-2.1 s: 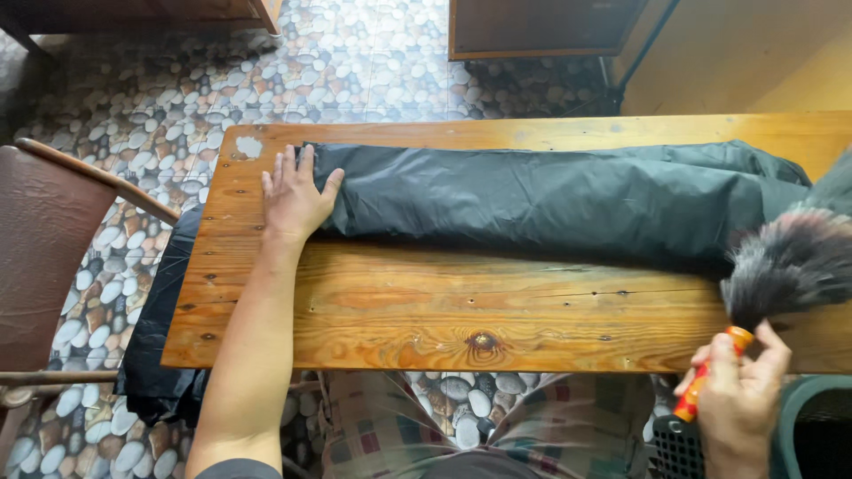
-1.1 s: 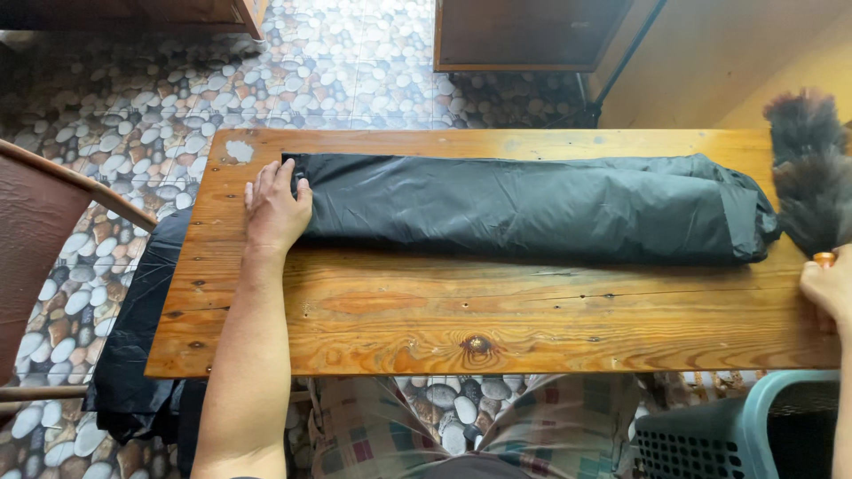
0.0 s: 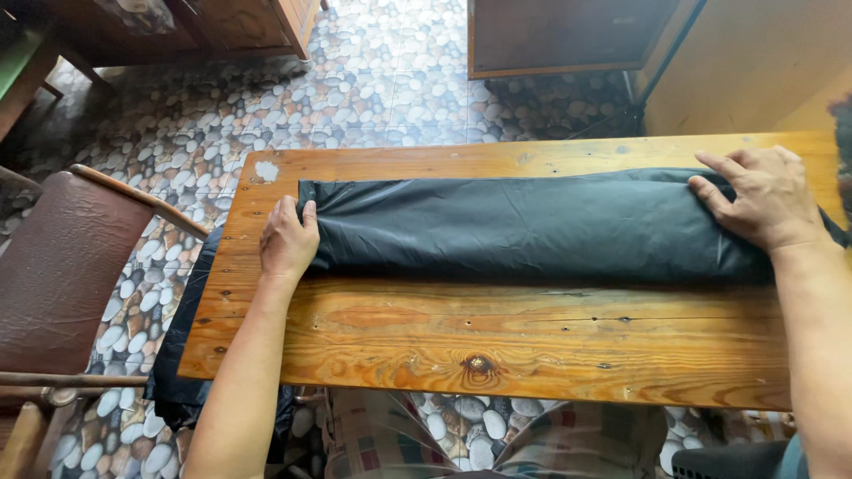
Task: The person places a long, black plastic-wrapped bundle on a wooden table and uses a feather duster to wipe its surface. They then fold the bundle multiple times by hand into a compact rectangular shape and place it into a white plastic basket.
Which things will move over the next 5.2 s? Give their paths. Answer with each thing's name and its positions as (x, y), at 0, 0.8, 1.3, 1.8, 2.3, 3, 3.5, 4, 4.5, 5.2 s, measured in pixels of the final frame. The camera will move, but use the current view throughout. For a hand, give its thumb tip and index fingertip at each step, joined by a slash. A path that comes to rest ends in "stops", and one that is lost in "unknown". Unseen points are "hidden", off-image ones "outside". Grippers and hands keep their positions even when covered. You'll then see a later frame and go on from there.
long black plastic bundle: (552, 229) (529, 237) (531, 242) (518, 236) (533, 231) (532, 229) (527, 229) (524, 232) (540, 239) (533, 231)
left hand: (310, 205)/(298, 212) (375, 206)/(363, 181) (367, 207)/(357, 185) (369, 207)/(359, 185) (366, 208)/(357, 186) (367, 207)/(357, 185) (366, 206)/(356, 184) (367, 208)/(358, 184) (367, 217)/(353, 190) (345, 209)/(324, 195)
right hand: (696, 185)/(702, 161) (690, 170)/(704, 180) (733, 162)/(745, 168) unknown

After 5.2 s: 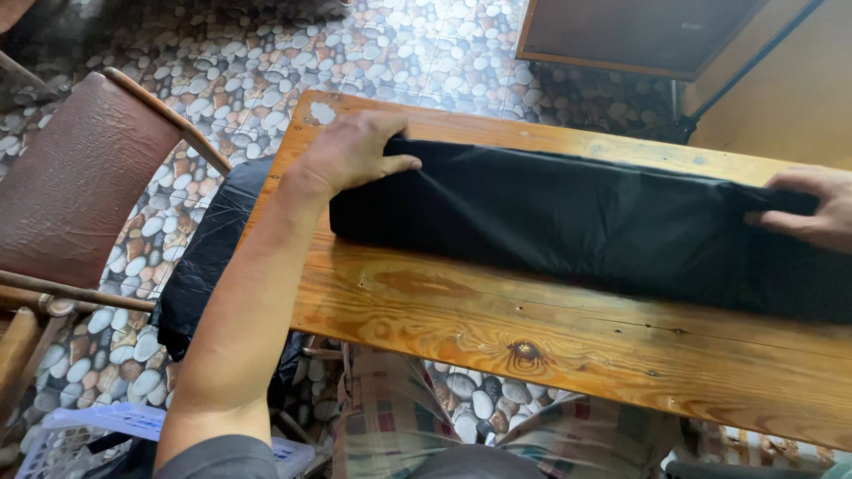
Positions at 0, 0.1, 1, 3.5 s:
long black plastic bundle: (599, 224) (599, 207) (621, 239) (590, 221)
left hand: (416, 165)/(396, 146) (416, 158)/(391, 141) (475, 213)/(462, 172) (327, 217)/(353, 217)
right hand: (751, 221)/(756, 203) (778, 218)/(783, 204) (606, 235)/(617, 196) (823, 302)/(815, 276)

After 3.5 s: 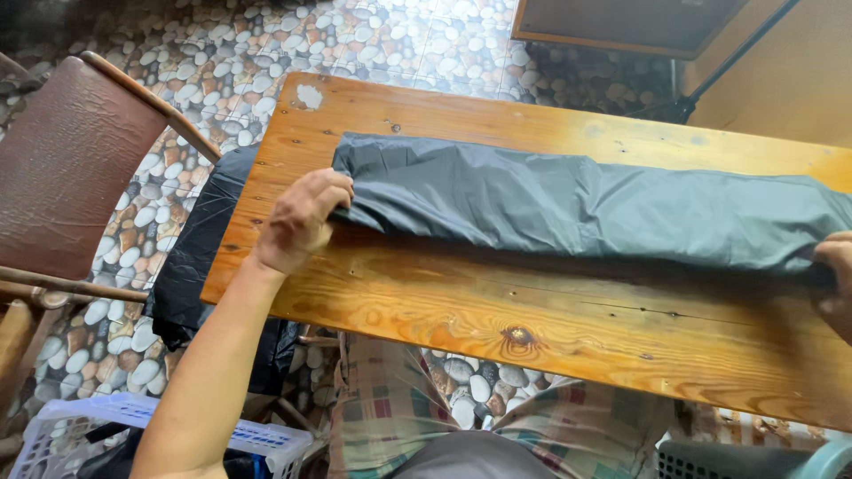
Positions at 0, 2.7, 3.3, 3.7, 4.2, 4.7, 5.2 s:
long black plastic bundle: (586, 206) (554, 220) stops
left hand: (317, 205)/(343, 205) (386, 166)/(380, 143) (384, 166)/(377, 142) (361, 189)/(326, 190) (359, 216)/(329, 214) (367, 201)/(344, 197) (359, 197)/(356, 211)
right hand: (819, 284)/(812, 259) (717, 187)/(720, 148) (403, 200)/(414, 168) (405, 201)/(415, 169) (406, 202)/(416, 171) (407, 206)/(415, 169) (409, 209)/(416, 169)

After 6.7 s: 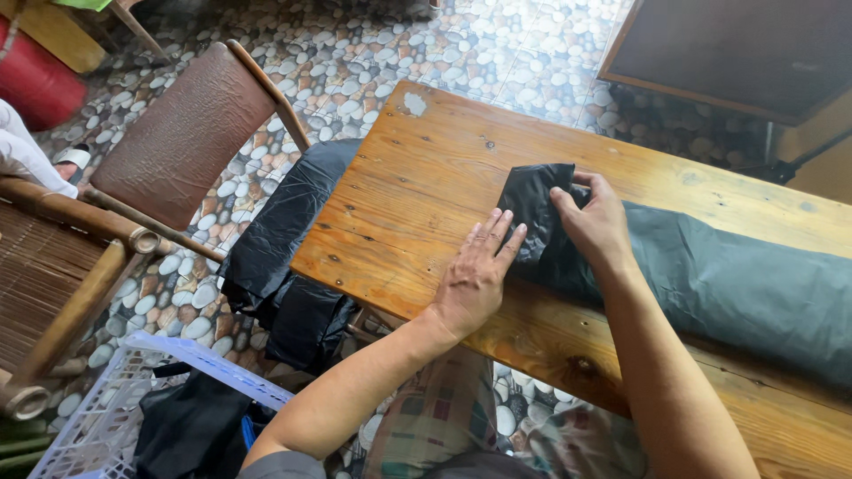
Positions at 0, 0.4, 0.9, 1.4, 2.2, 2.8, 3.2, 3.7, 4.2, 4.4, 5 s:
long black plastic bundle: (686, 270) (692, 273) (703, 277) (700, 278) (710, 281) (711, 284) (714, 284) (718, 282) (721, 287) (721, 288) (731, 289)
left hand: (493, 268)/(524, 227) (511, 282)/(532, 240) (539, 284)/(538, 243) (535, 286)/(533, 242) (564, 228)/(558, 194) (563, 230)/(558, 193) (529, 232)/(493, 218) (545, 242)/(512, 232) (534, 251)/(506, 221) (529, 248)/(505, 211) (546, 253)/(536, 205)
right hand: (555, 191)/(571, 174) (568, 197)/(580, 178) (565, 204)/(594, 170) (545, 217)/(557, 189) (587, 218)/(595, 182) (566, 247)/(568, 211) (565, 248)/(563, 215) (568, 246)/(566, 210) (599, 229)/(600, 193) (590, 252)/(592, 219) (580, 253)/(583, 216)

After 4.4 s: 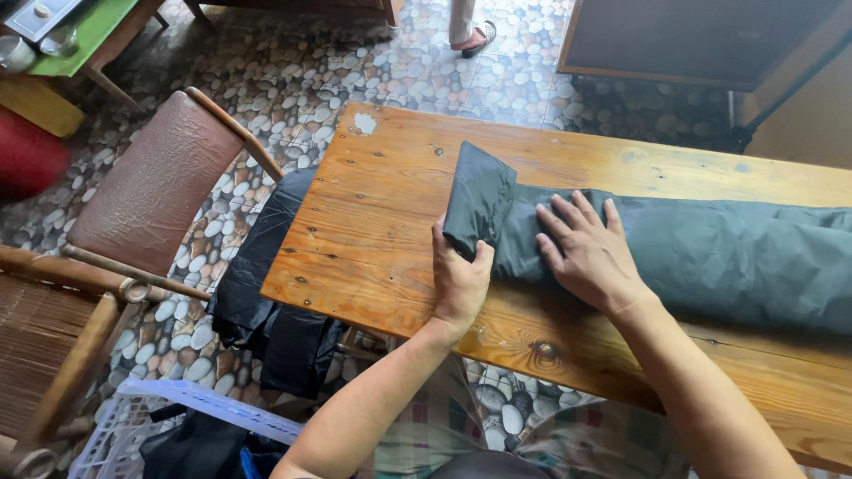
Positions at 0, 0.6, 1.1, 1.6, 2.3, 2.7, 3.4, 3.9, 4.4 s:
long black plastic bundle: (659, 257) (665, 256) (681, 255) (692, 258) (700, 260) (702, 262) (712, 264) (704, 264) (699, 265)
left hand: (480, 244)/(453, 213) (494, 246)/(476, 203) (531, 281)/(541, 223) (506, 277)/(510, 219) (513, 285)/(522, 236) (571, 229)/(564, 195) (598, 245)/(600, 201) (644, 249)/(626, 206) (635, 247)/(625, 206)
right hand: (538, 240)/(538, 209) (531, 242)/(529, 207) (552, 222)/(545, 214) (566, 209)/(581, 183) (570, 223)/(577, 194) (572, 225)/(579, 197) (625, 210)/(631, 184) (665, 227)/(671, 203) (743, 217)/(757, 212)

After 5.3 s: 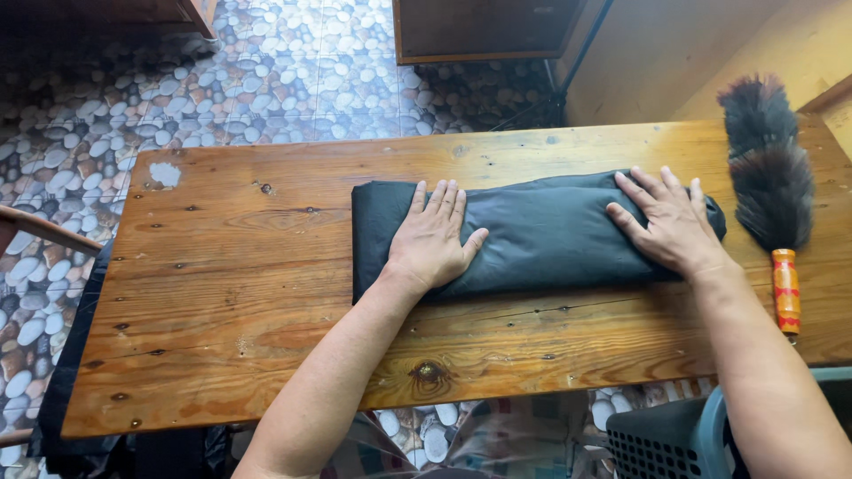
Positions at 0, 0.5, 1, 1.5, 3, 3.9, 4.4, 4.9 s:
left hand: (487, 233)/(463, 191) (489, 229)/(462, 194) (446, 186)/(439, 161) (398, 186)/(391, 176) (436, 228)/(423, 195) (435, 246)/(430, 216) (396, 226)/(368, 195) (382, 257)/(351, 264)
right hand: (611, 209)/(615, 176) (538, 222)/(543, 184) (436, 275)/(451, 223) (431, 279)/(441, 232) (434, 272)/(440, 228) (442, 267)/(450, 227) (438, 274)/(434, 242) (438, 271)/(433, 239)

